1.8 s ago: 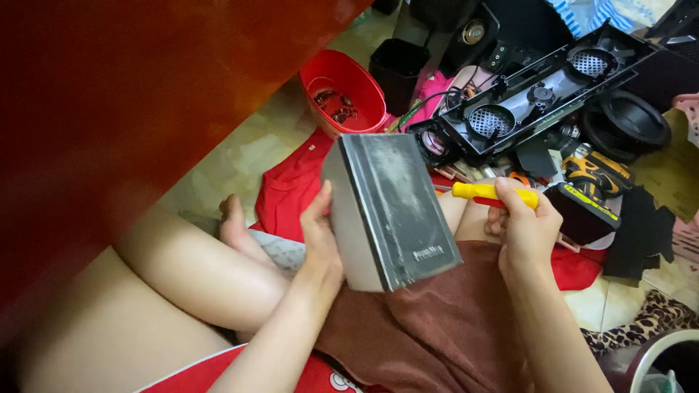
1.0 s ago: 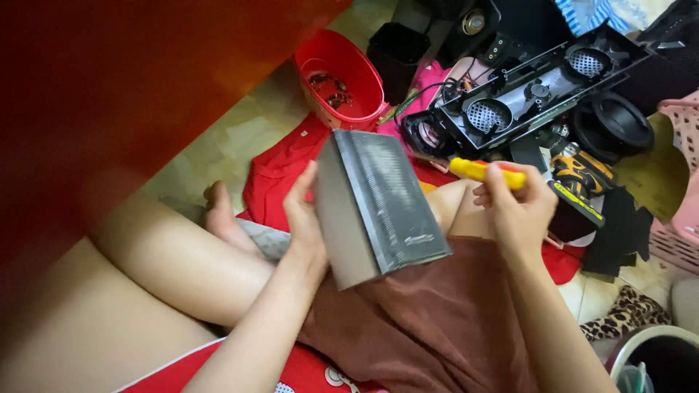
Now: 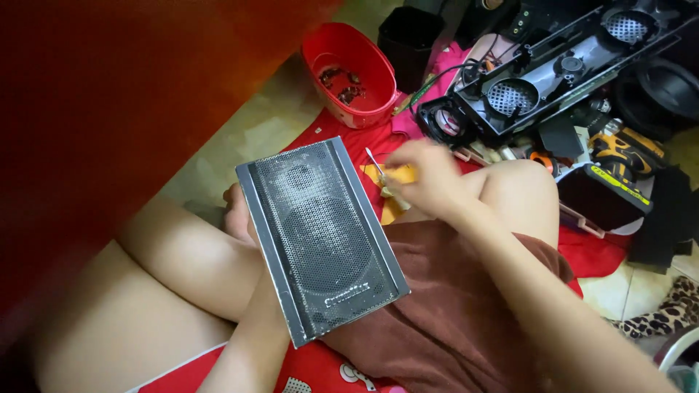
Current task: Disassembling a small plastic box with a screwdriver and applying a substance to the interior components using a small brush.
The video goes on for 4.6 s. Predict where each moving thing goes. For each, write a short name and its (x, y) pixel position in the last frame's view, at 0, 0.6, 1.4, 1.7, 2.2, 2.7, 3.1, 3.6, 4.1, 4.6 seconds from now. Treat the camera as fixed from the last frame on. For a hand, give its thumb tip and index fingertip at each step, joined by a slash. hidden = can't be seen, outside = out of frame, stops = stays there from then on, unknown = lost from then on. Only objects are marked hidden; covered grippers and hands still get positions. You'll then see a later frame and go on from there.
small silver speaker box with black grille: (322, 238) (326, 211) (308, 207) (317, 203) (336, 210) (340, 200) (344, 193) (351, 176) (342, 190) (337, 189)
yellow and red screwdriver: (400, 175) (424, 188) (424, 188) (424, 188) (443, 161) (465, 130) (487, 100) (510, 110) (445, 111) (413, 106)
left hand: (265, 172)/(286, 163) (254, 176)/(278, 166) (223, 164)/(246, 183) (257, 150)/(260, 175) (258, 160)/(275, 175) (298, 165)/(312, 174) (374, 197)/(356, 138) (371, 176)/(377, 154) (362, 217)/(367, 168) (359, 218)/(366, 168)
right hand: (393, 187)/(390, 172) (371, 201)/(368, 191) (356, 183)/(364, 176) (385, 116)/(382, 116) (361, 185)/(361, 183) (352, 146)/(351, 131) (483, 92)/(514, 79) (510, 95)/(544, 84) (437, 98)/(470, 76) (404, 97)/(433, 72)

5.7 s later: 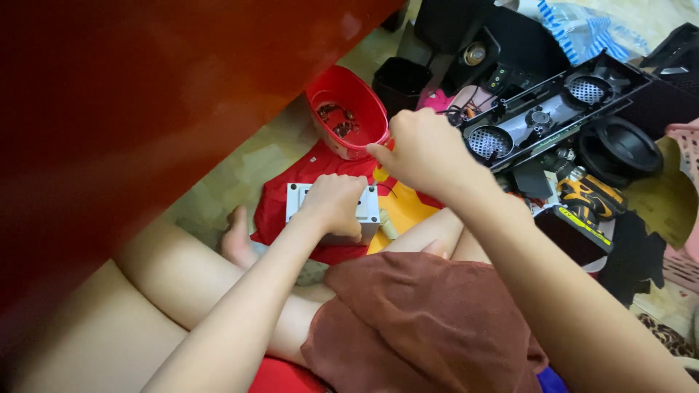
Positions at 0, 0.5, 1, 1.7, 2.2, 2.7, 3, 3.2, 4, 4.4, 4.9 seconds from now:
small silver speaker box with black grille: (333, 212) (330, 211) (328, 211) (328, 213) (326, 212) (326, 212) (325, 212) (325, 213) (356, 206) (373, 220) (385, 253)
yellow and red screwdriver: (382, 170) (380, 154) (374, 169) (372, 166) (374, 156) (368, 162) (366, 165) (365, 166) (422, 216) (447, 251) (447, 251)
left hand: (351, 239)/(359, 191) (348, 235)/(355, 194) (347, 236)/(355, 192) (347, 238)/(353, 194) (343, 234)/(353, 193) (342, 233)/(352, 192) (344, 234)/(354, 190) (343, 236)/(352, 192) (372, 206)/(334, 157) (333, 183)/(332, 179) (379, 231)/(362, 203)
right hand: (378, 154)/(398, 143) (391, 162)/(378, 163) (372, 157)/(400, 148) (372, 150)/(400, 145) (385, 164)/(375, 151) (373, 166)/(378, 155) (368, 167)/(379, 157) (371, 171)/(364, 160) (410, 217)/(417, 200) (434, 189)/(431, 181) (414, 226)/(431, 163)

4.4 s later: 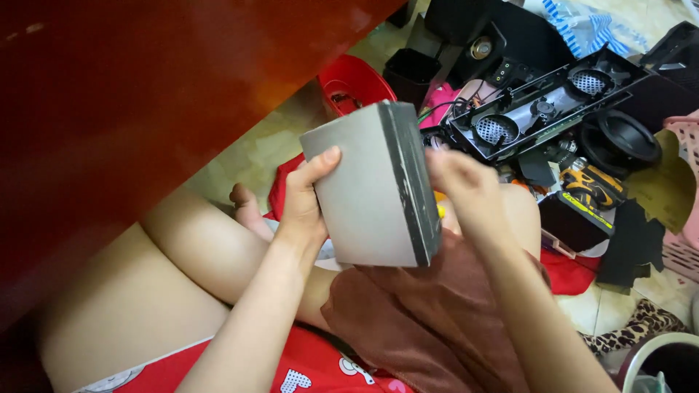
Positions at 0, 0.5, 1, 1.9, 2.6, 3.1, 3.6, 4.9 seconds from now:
small silver speaker box with black grille: (374, 186) (385, 209) (393, 212) (367, 167) (426, 198) (421, 186) (399, 181) (371, 220)
left hand: (338, 148)/(336, 148) (380, 184)/(365, 163) (393, 188)/(380, 161) (320, 112)/(332, 123) (388, 148)/(390, 143) (375, 126)/(386, 139) (361, 101)/(379, 117) (369, 170)/(366, 150)
right hand: (429, 159)/(427, 156) (411, 182)/(427, 132) (424, 190)/(439, 136) (400, 199)/(396, 166) (460, 186)/(412, 176) (459, 193)/(410, 179) (444, 205)/(419, 176) (413, 202)/(412, 161)

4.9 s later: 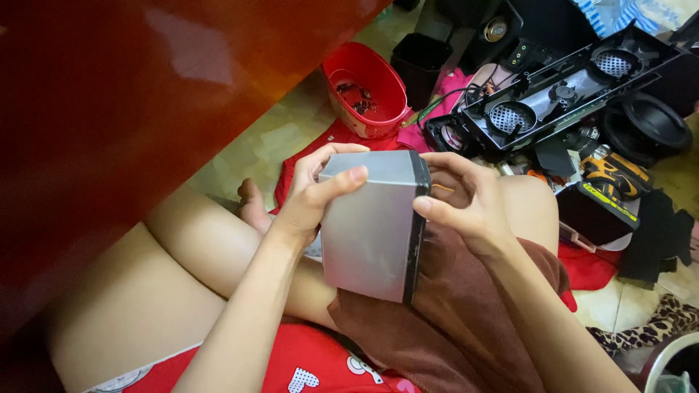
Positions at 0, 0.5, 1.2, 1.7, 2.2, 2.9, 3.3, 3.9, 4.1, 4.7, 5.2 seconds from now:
small silver speaker box with black grille: (374, 224) (376, 190) (353, 167) (373, 168) (375, 170) (370, 176) (346, 196) stops
left hand: (369, 173)/(367, 149) (365, 188)/(352, 183) (317, 159)/(332, 163) (346, 154)/(341, 170) (393, 216)/(375, 193) (342, 158)/(340, 155) (326, 153)/(333, 159) (300, 141)/(320, 151) (305, 142)/(319, 154) (325, 147)/(322, 155) (309, 141)/(318, 153)
right hand: (417, 204)/(416, 160) (389, 180)/(396, 171) (398, 173)/(378, 178) (387, 172)/(379, 171) (372, 168)/(377, 167) (365, 178)/(370, 169) (345, 215)/(350, 175) (345, 213)/(350, 174) (345, 214)/(350, 173) (343, 213)/(348, 175) (345, 214)/(349, 178)

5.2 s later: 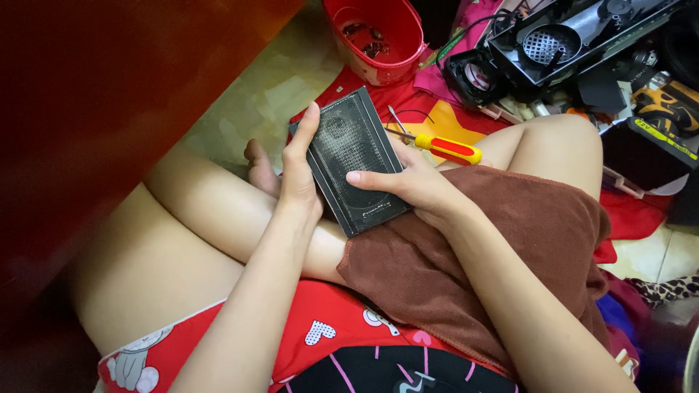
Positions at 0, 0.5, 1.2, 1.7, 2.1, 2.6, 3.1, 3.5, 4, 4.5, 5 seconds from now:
left hand: (309, 101)/(324, 114) (314, 106)/(326, 118) (364, 93)/(358, 98) (352, 91)/(351, 107) (341, 90)/(347, 123) (343, 95)/(347, 98) (402, 206)/(327, 107) (381, 215)/(336, 111) (383, 212)/(338, 110) stops

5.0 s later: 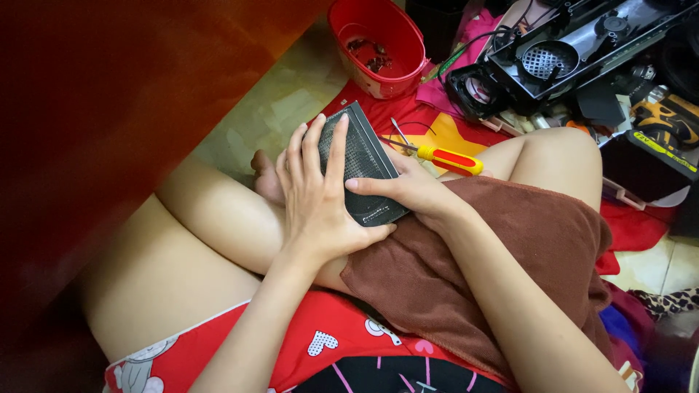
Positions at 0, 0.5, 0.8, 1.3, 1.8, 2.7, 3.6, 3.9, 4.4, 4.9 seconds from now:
small silver speaker box with black grille: (351, 172) (351, 173) (353, 171) (351, 170) (351, 172) (355, 169) (351, 176) (343, 178) (324, 152) (326, 151)
left hand: (389, 219)/(345, 119) (387, 221)/(349, 119) (386, 223)/(342, 121) (380, 228)/(324, 121) (376, 223)/(327, 121) (382, 229)/(320, 122) (362, 156)/(340, 141) (349, 155)/(335, 144) (313, 123)/(300, 139) (324, 116)/(309, 132)
right hand: (358, 187)/(351, 156) (358, 187)/(351, 157) (359, 185)/(353, 156) (358, 187)/(352, 152) (358, 187)/(350, 152) (361, 180)/(359, 154) (348, 189)/(358, 136) (342, 195)/(350, 141) (436, 68)/(446, 29) (439, 47)/(443, 36)

